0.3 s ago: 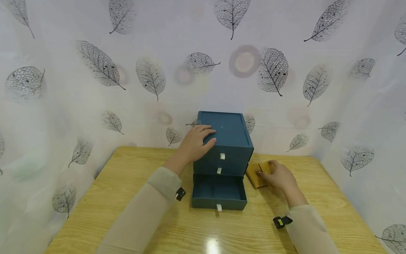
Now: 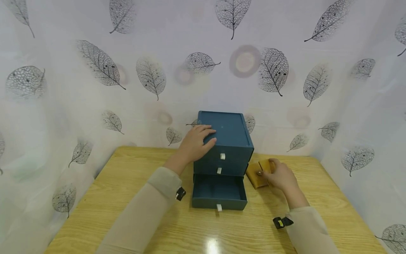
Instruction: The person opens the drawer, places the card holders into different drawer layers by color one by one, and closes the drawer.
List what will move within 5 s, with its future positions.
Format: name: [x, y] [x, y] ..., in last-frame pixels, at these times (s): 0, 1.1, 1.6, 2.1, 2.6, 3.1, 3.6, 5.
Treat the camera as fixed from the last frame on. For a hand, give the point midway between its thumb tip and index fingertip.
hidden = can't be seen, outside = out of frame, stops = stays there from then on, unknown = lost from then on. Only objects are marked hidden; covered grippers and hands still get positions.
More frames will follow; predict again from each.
yellow card holder: [266, 167] [268, 152] [266, 151] [261, 158] [260, 162] [248, 171] [240, 177] [224, 186]
right hand: [266, 166] [266, 151] [265, 150] [264, 153] [264, 156] [248, 167] [238, 174] [221, 188]

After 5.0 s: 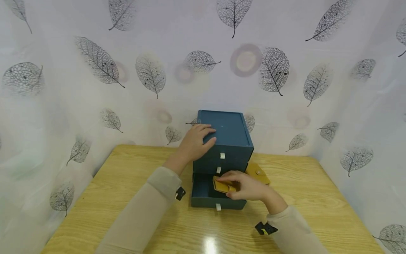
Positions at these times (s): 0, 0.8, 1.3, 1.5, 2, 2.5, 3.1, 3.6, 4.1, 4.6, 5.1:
right hand: [221, 188] [223, 186] [227, 185] [229, 185] [235, 183] [243, 179] [252, 174] [257, 169] [259, 165] [257, 164] [254, 165]

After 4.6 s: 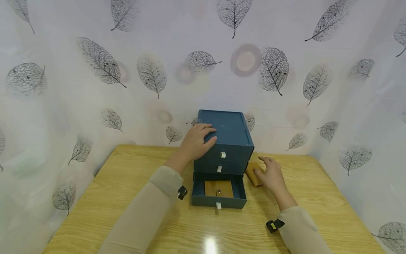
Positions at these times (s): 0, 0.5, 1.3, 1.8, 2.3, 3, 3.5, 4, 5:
yellow card holder: [254, 174] [253, 172] [251, 169] [250, 170] [251, 170] [255, 168] [259, 164] [263, 161] [270, 150]
right hand: [257, 163] [254, 165] [251, 169] [251, 171] [252, 173] [255, 170] [260, 166] [262, 160] [268, 150]

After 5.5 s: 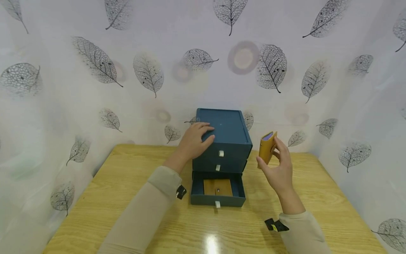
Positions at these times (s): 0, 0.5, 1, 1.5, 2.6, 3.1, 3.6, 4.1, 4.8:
yellow card holder: [266, 149] [267, 152] [258, 158] [247, 163] [229, 180] [226, 183] [225, 185] [224, 185] [221, 186]
right hand: [267, 149] [267, 150] [258, 154] [247, 160] [227, 180] [224, 183] stops

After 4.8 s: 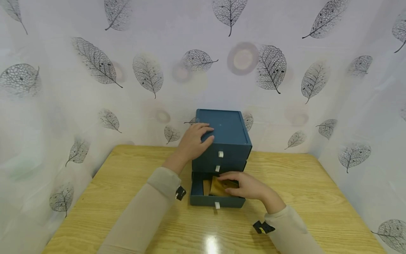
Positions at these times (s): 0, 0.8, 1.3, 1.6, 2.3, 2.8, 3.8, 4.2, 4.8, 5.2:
right hand: [221, 185] [221, 186] [222, 188] [223, 190] [223, 192] [224, 199] [221, 210] stops

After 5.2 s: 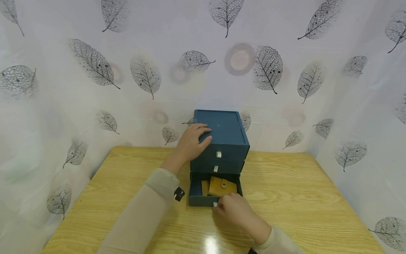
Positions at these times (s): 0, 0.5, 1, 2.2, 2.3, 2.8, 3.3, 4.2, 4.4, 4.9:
blue drawer with white tab: [215, 198] [215, 197] [214, 195] [214, 187] [214, 186] [213, 182] [213, 179] stops
right hand: [218, 212] [217, 212] [216, 209] [216, 199] [216, 198] [215, 193] [215, 188] stops

